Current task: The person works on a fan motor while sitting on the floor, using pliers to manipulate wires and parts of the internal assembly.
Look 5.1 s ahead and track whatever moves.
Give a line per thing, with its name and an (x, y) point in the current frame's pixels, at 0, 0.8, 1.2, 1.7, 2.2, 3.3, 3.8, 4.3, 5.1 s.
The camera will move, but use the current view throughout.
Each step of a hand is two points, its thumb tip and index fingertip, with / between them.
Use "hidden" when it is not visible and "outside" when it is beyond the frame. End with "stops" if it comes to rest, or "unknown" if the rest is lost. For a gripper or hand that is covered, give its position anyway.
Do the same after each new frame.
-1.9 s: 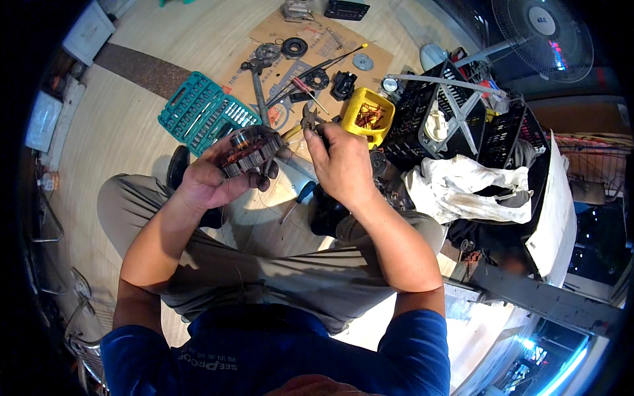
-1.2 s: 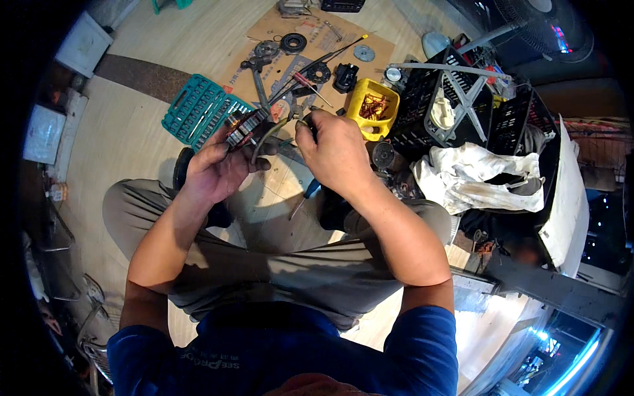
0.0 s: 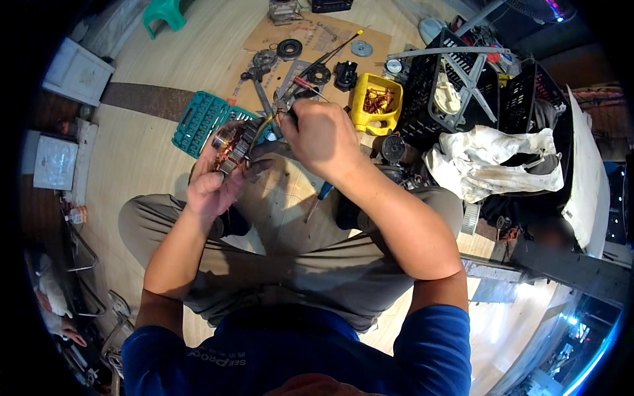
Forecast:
fan motor with copper windings: (236, 146) (255, 146) (252, 141) (246, 139) (238, 133) (234, 139) (237, 139) (239, 144) (248, 148)
yellow-handled pliers: (277, 109) (274, 105) (267, 106) (317, 93) (299, 115) (266, 137) (265, 137) (273, 122) (268, 131)
left hand: (216, 176)/(243, 119) (226, 169)/(254, 119) (224, 164)/(253, 119) (241, 170)/(242, 114) (258, 158)/(222, 111) (250, 147)/(211, 115) (249, 148)/(215, 118) (254, 156)/(218, 119) (260, 164)/(233, 120)
right hand: (283, 119)/(301, 123) (274, 115)/(281, 123) (279, 114)/(269, 121) (308, 93)/(302, 100) (296, 135)/(305, 124) (276, 151)/(287, 142) (276, 149)/(286, 140) (276, 132)/(288, 132) (275, 142)/(272, 119)

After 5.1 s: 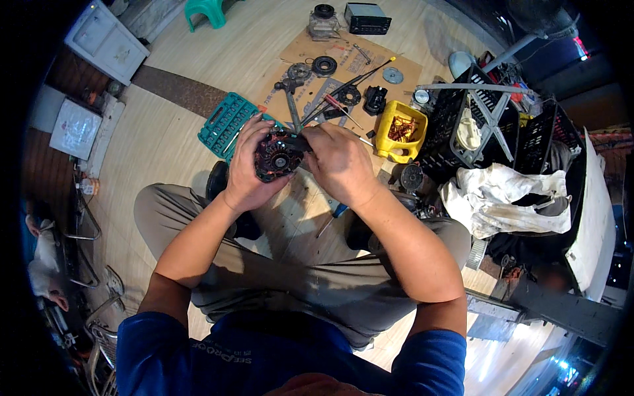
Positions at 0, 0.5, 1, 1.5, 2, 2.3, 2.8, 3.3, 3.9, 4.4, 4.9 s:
fan motor with copper windings: (279, 156) (280, 156) (278, 155) (286, 178) (295, 178) (300, 183) (295, 167) (299, 154) (312, 176) (314, 174) (322, 172)
yellow-handled pliers: (301, 144) (300, 144) (302, 139) (317, 128) (318, 118) (319, 120) (341, 113) (336, 129) (336, 143) (337, 141) (348, 140)
left hand: (287, 173)/(270, 128) (288, 176)/(271, 127) (289, 180)/(269, 125) (288, 207)/(285, 144) (295, 204)/(296, 152) (299, 215)/(298, 155) (297, 203)/(280, 131) (294, 188)/(289, 117) (289, 144)/(295, 145) (281, 144)/(285, 150) (280, 166)/(286, 134)
right hand: (306, 155)/(306, 133) (312, 154)/(306, 133) (312, 150)/(311, 135) (316, 139)/(319, 134) (319, 130)/(318, 117) (320, 131)/(319, 117) (325, 125)/(335, 122) (316, 149)/(313, 136) (320, 163)/(317, 156) (323, 162)/(320, 155) (331, 160)/(327, 153)

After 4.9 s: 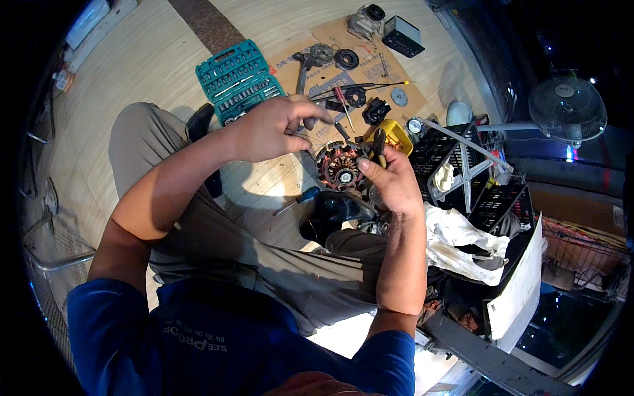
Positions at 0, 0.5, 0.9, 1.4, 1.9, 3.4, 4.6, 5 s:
left hand: (309, 145)/(325, 118) (311, 144)/(317, 145) (318, 144)/(328, 143) (308, 155)/(309, 143) (303, 155)/(311, 151) (306, 137)/(304, 139) (301, 180)/(302, 171) (307, 164)/(305, 166)

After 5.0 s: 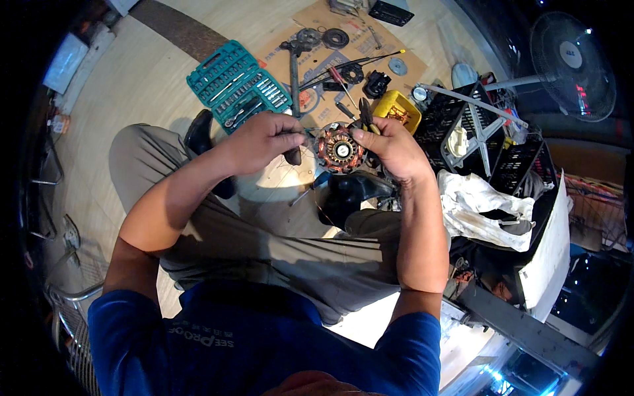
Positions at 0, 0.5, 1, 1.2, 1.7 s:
fan motor with copper windings: (341, 148) (335, 156) (339, 161) (332, 163) (312, 181)
yellow-handled pliers: (368, 119) (359, 123) (358, 125) (349, 125) (333, 140)
left hand: (301, 148)/(300, 150) (280, 169)/(281, 160) (274, 174)/(275, 167) (290, 181)/(312, 151) (306, 190)/(319, 168)
right hand: (352, 133)/(347, 133) (345, 144)/(341, 136) (347, 146)/(341, 140) (339, 149)/(335, 144) (323, 135)/(324, 141)

